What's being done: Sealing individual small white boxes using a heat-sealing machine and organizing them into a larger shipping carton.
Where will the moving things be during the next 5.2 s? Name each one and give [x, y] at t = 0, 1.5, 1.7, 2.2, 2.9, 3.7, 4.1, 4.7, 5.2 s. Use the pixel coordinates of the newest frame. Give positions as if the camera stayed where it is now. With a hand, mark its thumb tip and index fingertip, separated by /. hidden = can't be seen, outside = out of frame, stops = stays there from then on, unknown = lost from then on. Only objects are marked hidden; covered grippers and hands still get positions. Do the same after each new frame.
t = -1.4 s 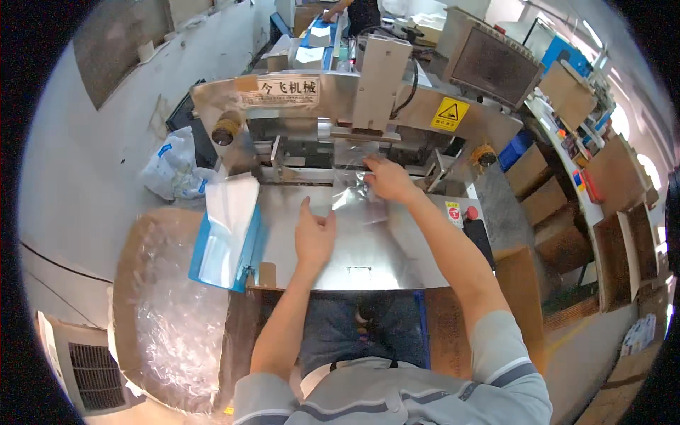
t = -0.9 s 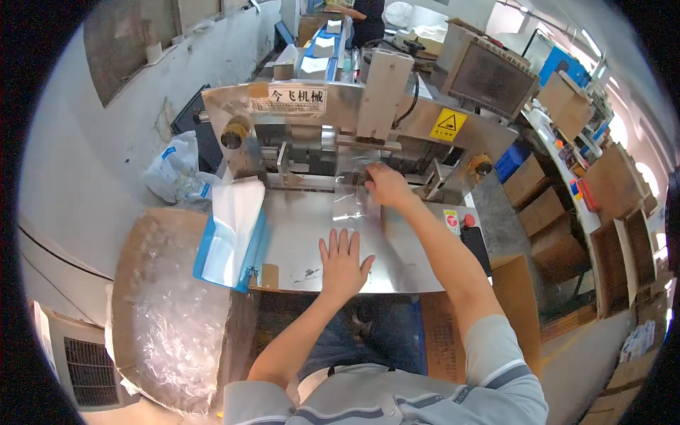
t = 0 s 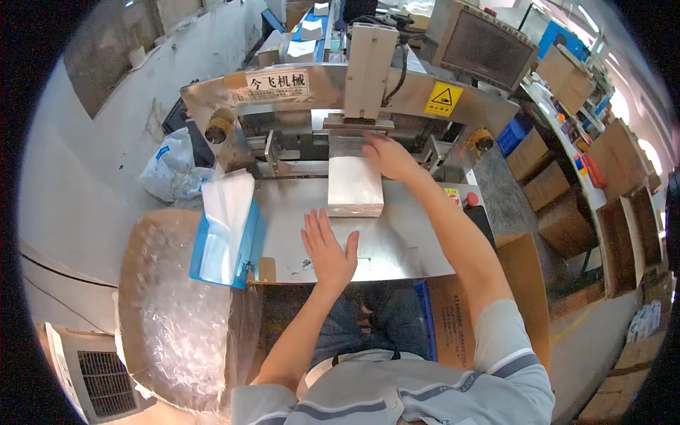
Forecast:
white wrapped box: [355, 186] [393, 225] [394, 235] [436, 260] [518, 282] [477, 337] [471, 337] [480, 342] [480, 342]
left hand: [359, 235]/[325, 212] [405, 269]/[408, 248] [357, 202]/[345, 189] [372, 186]/[364, 182] [352, 161]/[333, 164] [402, 248]/[404, 225] [405, 247]/[405, 224] [407, 246]/[408, 230] [187, 238]/[195, 236]
right hand: [369, 151]/[369, 140] [410, 217]/[405, 211] [416, 228]/[410, 216] [456, 262]/[460, 239] [530, 294]/[533, 286] [480, 346]/[477, 350] [469, 344]/[467, 344] [464, 277]/[478, 264] [477, 287]/[491, 274]

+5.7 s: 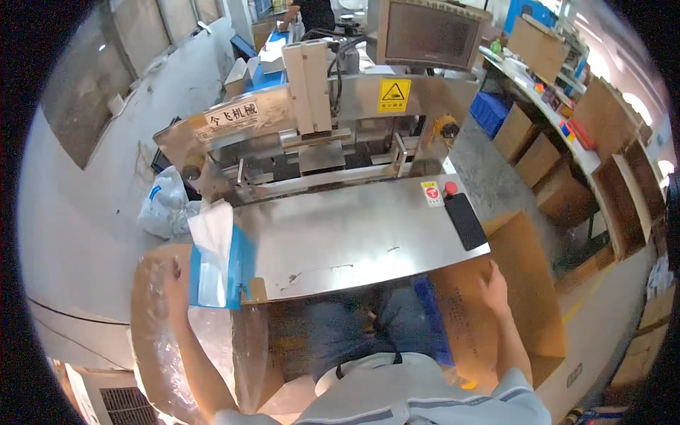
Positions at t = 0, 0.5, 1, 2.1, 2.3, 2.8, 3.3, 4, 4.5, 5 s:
white wrapped box: hidden hidden hidden [458, 322] [460, 319] [540, 272] [551, 265] [543, 275] [482, 330] [464, 331]
clear plastic bag: hidden [207, 226] [347, 226] [422, 230] [419, 228] [412, 248] [394, 247] [402, 243] [411, 244] [422, 238]
left hand: [189, 266]/[179, 259] [193, 234]/[189, 233] [344, 260]/[356, 244] [422, 271]/[421, 250] [421, 269]/[421, 250] [418, 267]/[427, 250] [419, 270]/[428, 252] [418, 271]/[427, 253] [416, 270]/[424, 253] [419, 270]/[422, 251]
right hand: [484, 279]/[495, 260] [489, 286]/[497, 272] [497, 278]/[487, 280] [468, 322]/[463, 326] [470, 321]/[467, 328] [550, 280]/[548, 273] [569, 271]/[565, 266] [560, 274]/[555, 275] [497, 321]/[488, 331] [462, 333]/[458, 335]

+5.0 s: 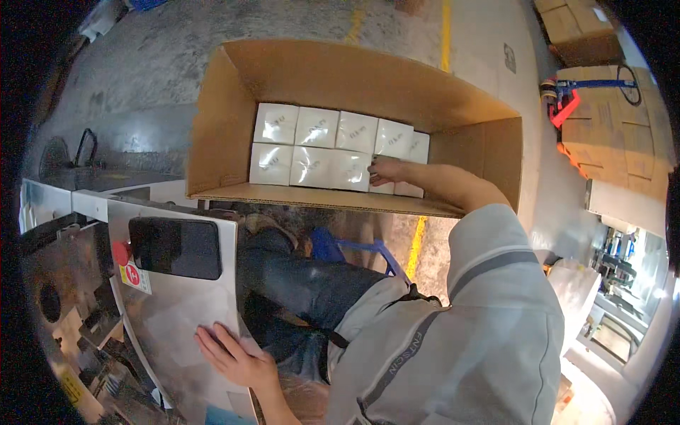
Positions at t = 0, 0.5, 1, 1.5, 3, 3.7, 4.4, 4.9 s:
white wrapped box: [350, 170] [340, 181] stops
clear plastic bag: [197, 331] [208, 343] [274, 383] [295, 410] [165, 379] [165, 383] [166, 387] [159, 386]
left hand: [241, 349]/[215, 334] [237, 347]/[213, 332] [290, 396]/[284, 388] [294, 400]/[300, 400] [155, 394]/[158, 389] [218, 389]/[198, 397] [219, 384]/[200, 393] [214, 406]/outside
right hand: [352, 183]/[352, 184] [273, 160]/[267, 149] [311, 398]/[301, 384] [294, 416]/[288, 417] [142, 363]/[142, 353] [149, 380]/[128, 377] [141, 387]/[123, 379] [135, 392]/[117, 377]

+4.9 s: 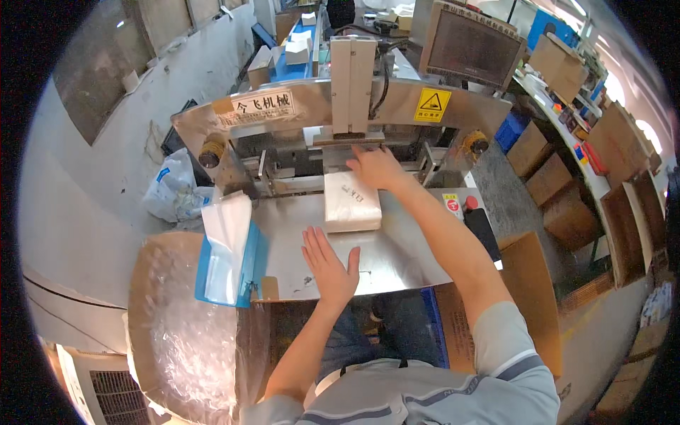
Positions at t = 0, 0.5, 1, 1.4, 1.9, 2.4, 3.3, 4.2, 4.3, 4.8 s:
white wrapped box: [352, 201] [352, 201] [351, 201] [375, 243] [420, 244] [540, 309] [470, 356] [510, 349] hidden hidden
clear plastic offcut: hidden hidden hidden hidden hidden hidden hidden [394, 254] [372, 252] hidden
left hand: [360, 250]/[321, 230] [358, 250]/[324, 230] [342, 198]/[321, 194] [357, 260]/[335, 230] [349, 218]/[349, 197] [352, 195]/[344, 187] [407, 261]/[404, 237] [394, 268]/[390, 254] [358, 261]/[353, 248] [170, 297]/[185, 279]
right hand: [355, 164]/[361, 149] [393, 225]/[394, 210] [372, 207]/[377, 195] [393, 248]/[405, 201] [432, 256]/[448, 209] [546, 316]/[560, 305] [464, 364]/[465, 369] [482, 296]/[491, 289] stops

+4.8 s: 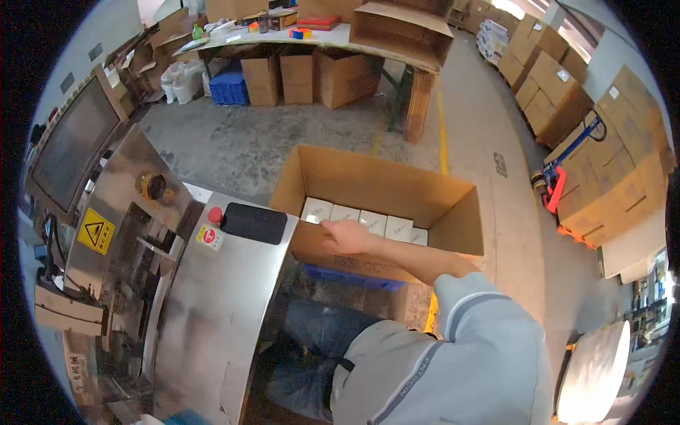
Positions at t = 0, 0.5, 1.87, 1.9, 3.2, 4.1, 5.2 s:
clear plastic bag: hidden hidden [287, 390] [283, 390] [229, 359] [172, 331] [174, 330]
left hand: outside outside [276, 394]/[276, 395] [274, 395]/[268, 394] [212, 382]/[215, 379] [165, 327]/[147, 333] [227, 350]/[199, 357]
right hand: [328, 243]/[331, 230] [332, 245]/[334, 232] [283, 383]/[278, 372] [286, 383]/[281, 373] [227, 334]/[229, 327] [162, 321]/[144, 306] [143, 316]/[132, 297]

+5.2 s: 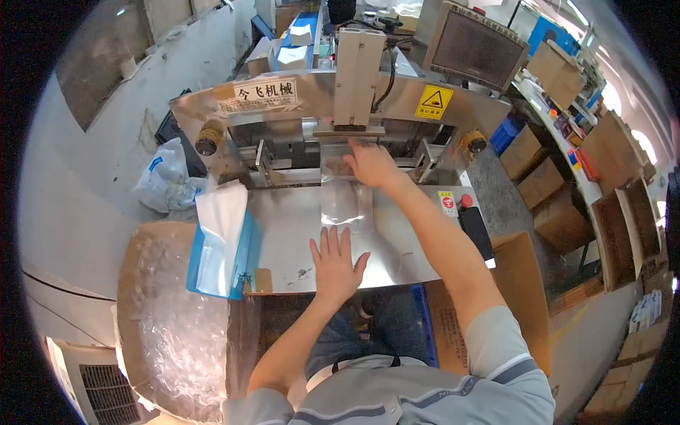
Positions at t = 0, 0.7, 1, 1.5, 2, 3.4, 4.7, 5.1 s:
white wrapped box: hidden [349, 195] [349, 195] [356, 198] [389, 238] [491, 344] hidden hidden
clear plastic offcut: hidden hidden hidden hidden hidden [411, 236] [423, 232] [402, 250]
right hand: [350, 160]/[357, 142] [388, 204]/[395, 186] [391, 212]/[390, 201] [377, 203]/[374, 193] [400, 236]/[400, 220] [496, 351]/[500, 352] [492, 296]/[486, 296] [481, 286]/[489, 277]

